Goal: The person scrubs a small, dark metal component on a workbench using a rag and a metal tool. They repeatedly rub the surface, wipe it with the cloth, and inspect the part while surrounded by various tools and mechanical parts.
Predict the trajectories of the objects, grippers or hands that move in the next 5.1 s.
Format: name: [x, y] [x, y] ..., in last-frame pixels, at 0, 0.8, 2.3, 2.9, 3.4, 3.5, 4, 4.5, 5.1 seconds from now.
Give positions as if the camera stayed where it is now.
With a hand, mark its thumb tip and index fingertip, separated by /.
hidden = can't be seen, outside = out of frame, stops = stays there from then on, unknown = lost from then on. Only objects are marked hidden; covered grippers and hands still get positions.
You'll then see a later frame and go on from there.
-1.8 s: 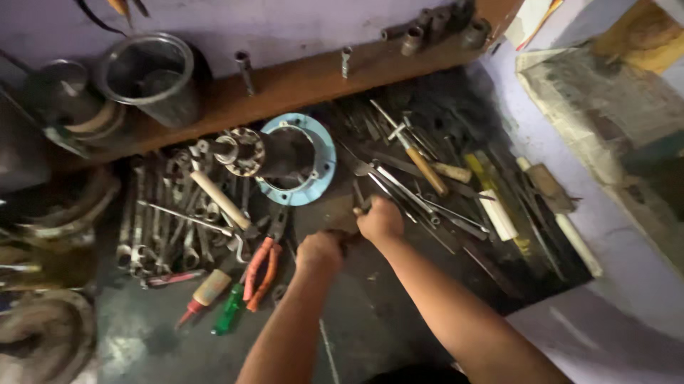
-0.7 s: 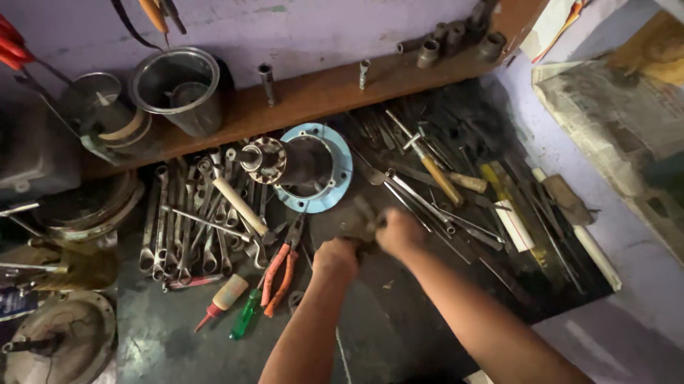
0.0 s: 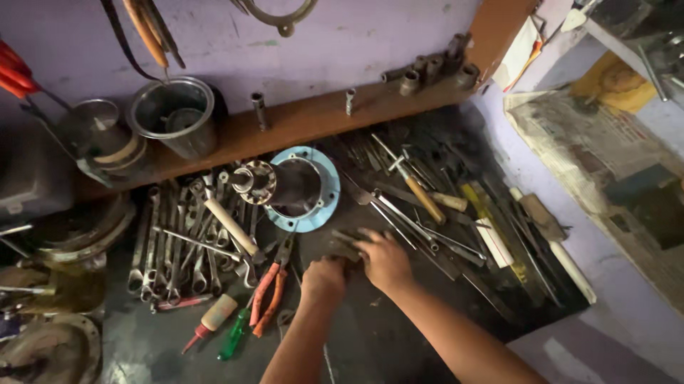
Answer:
dark metal rod tool: [351, 241] [367, 245] [369, 240] [360, 257] [360, 258] [356, 242] [350, 246] [372, 232] [381, 228]
left hand: [339, 272]/[343, 264] [327, 288]/[330, 261] [334, 282]/[329, 262] [335, 283]/[330, 263] [336, 277]/[327, 260] stops
right hand: [366, 259]/[358, 248] [387, 279]/[369, 251] [383, 283]/[371, 245] [383, 281]/[361, 251] [358, 258]/[359, 250] [357, 248]/[357, 241] [358, 251]/[360, 246] [371, 240]/[375, 232] [376, 242]/[383, 226]

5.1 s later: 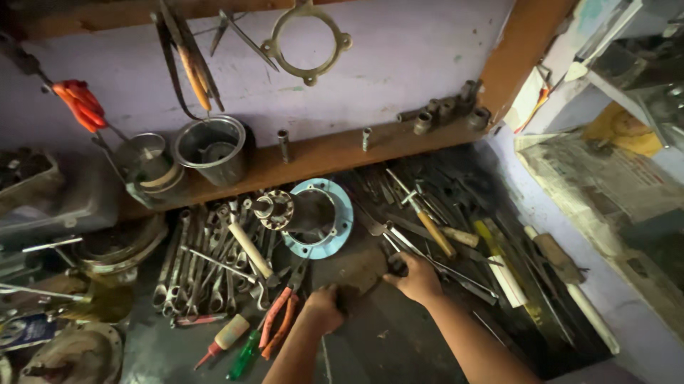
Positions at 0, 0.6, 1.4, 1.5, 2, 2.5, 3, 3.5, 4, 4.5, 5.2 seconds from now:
dark metal rod tool: [392, 262] [405, 258] [407, 267] [406, 268] [370, 286] [369, 285] [363, 285] [360, 284] [362, 282] [359, 282] [358, 289]
left hand: [348, 314]/[337, 291] [347, 308]/[342, 298] [332, 299]/[333, 299] [331, 298]/[332, 301] [335, 307]/[337, 302] [339, 301]/[337, 302] [338, 298]/[340, 301] [337, 300]/[341, 294] [340, 303]/[343, 291] [341, 300]/[338, 292] [345, 306]/[340, 293]
right hand: [387, 277]/[394, 261] [406, 266]/[403, 261] [410, 267]/[407, 264] [406, 270]/[406, 267] [372, 293]/[371, 286] [370, 289]/[365, 286] [372, 294]/[359, 279] [366, 306]/[363, 287] [355, 315]/[359, 282] [356, 320]/[358, 274] [359, 325]/[357, 276]

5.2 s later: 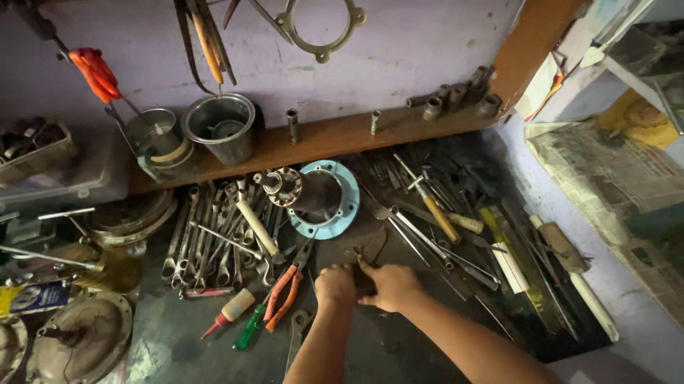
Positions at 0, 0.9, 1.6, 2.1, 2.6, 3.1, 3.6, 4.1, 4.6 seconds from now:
dark metal rod tool: [362, 268] [361, 266] [357, 259] [357, 258] [361, 267] [363, 266] [354, 260] [362, 268] [380, 267]
right hand: [363, 303]/[361, 255] [360, 303]/[360, 252] [357, 296]/[355, 247] [355, 294]/[349, 244] [362, 312]/[358, 255] [362, 302]/[360, 256] [357, 294]/[354, 248] [362, 301]/[362, 261] [387, 279]/[390, 257]

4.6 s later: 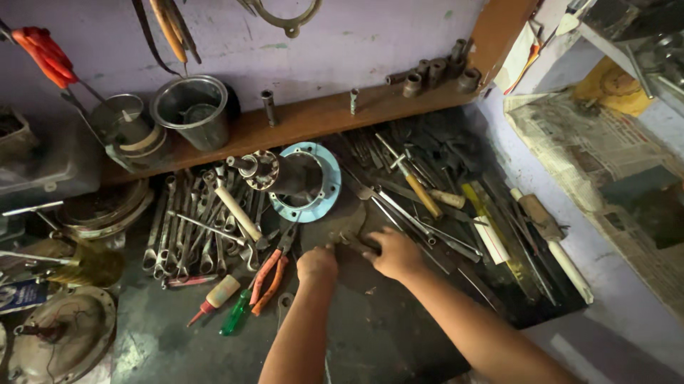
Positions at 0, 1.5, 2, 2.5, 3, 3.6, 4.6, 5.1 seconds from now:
dark metal rod tool: [361, 244] [377, 238] [375, 241] [375, 241] hidden hidden hidden hidden
flat dark metal piece: [346, 227] [348, 225] [346, 228] [345, 229] [320, 243] [282, 266] [274, 264] [278, 269]
black rag: [448, 146] [448, 146] [446, 144] [479, 109] [350, 235] [348, 214] [351, 212] [355, 213]
left hand: [328, 254]/[327, 251] [329, 261]/[329, 254] [326, 260]/[325, 252] [323, 268]/[325, 254] [332, 270]/[332, 270] [267, 297]/[260, 300] [274, 287]/[277, 277] [285, 294]/[284, 274]
right hand: [367, 256]/[370, 234] [372, 239]/[374, 231] [446, 163]/[467, 143] [497, 106]/[499, 105] [355, 242]/[350, 223] [327, 232]/[332, 220] [340, 241]/[342, 228] [341, 248]/[342, 238]

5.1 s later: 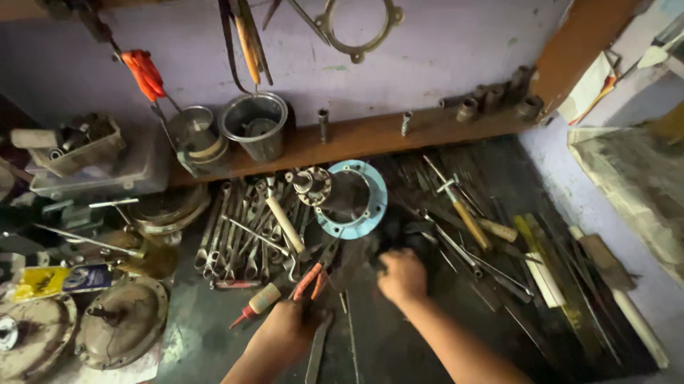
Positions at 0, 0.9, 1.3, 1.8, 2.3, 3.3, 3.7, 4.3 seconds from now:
flat dark metal piece: [315, 292] [373, 273] [367, 285] [366, 277] [374, 277] [374, 272] [369, 272] [385, 260]
black rag: [398, 243] [418, 243] [402, 257] [393, 252] [402, 259] [412, 252] [408, 262] [550, 231]
left hand: [321, 319]/[321, 298] [361, 299]/[358, 295] [364, 301]/[361, 302] [369, 310]/[365, 298] [368, 303]/[364, 300] [364, 301]/[355, 289] [363, 305]/[356, 294] [381, 295]/[374, 276]
right hand: [377, 275]/[378, 265] [398, 264]/[410, 244] [371, 275]/[379, 258] [370, 266]/[384, 260] [383, 262]/[386, 238] [403, 280]/[381, 261] [396, 279]/[376, 261] [595, 234]/[578, 214]

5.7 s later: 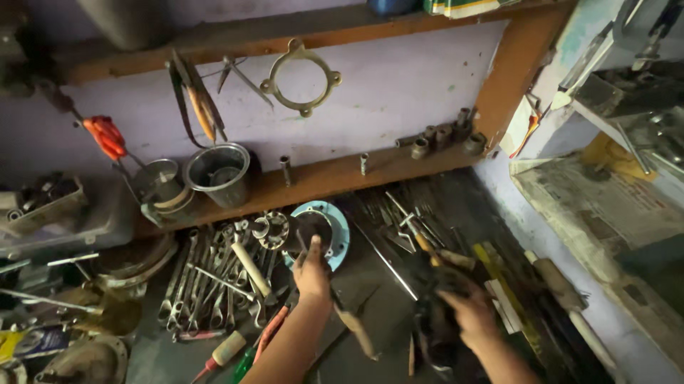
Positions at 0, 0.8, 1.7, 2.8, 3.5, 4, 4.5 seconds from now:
dark metal rod tool: [308, 252] [332, 279] [344, 281] [335, 277] [335, 271] [350, 274] [354, 278]
black rag: [440, 309] [356, 317] [368, 331] [360, 326] [417, 283] [376, 312] [380, 318]
left hand: [314, 238]/[318, 249] [323, 246]/[328, 249] [337, 251]/[336, 251] [337, 243]/[337, 249] [336, 227]/[346, 246] [367, 247]/[367, 270] [365, 255]/[366, 270]
right hand: [444, 295]/[445, 276] [353, 290]/[347, 282] [359, 294]/[350, 283] [352, 291]/[344, 282] [451, 240]/[436, 233] [373, 291]/[362, 292] [365, 306]/[352, 300]

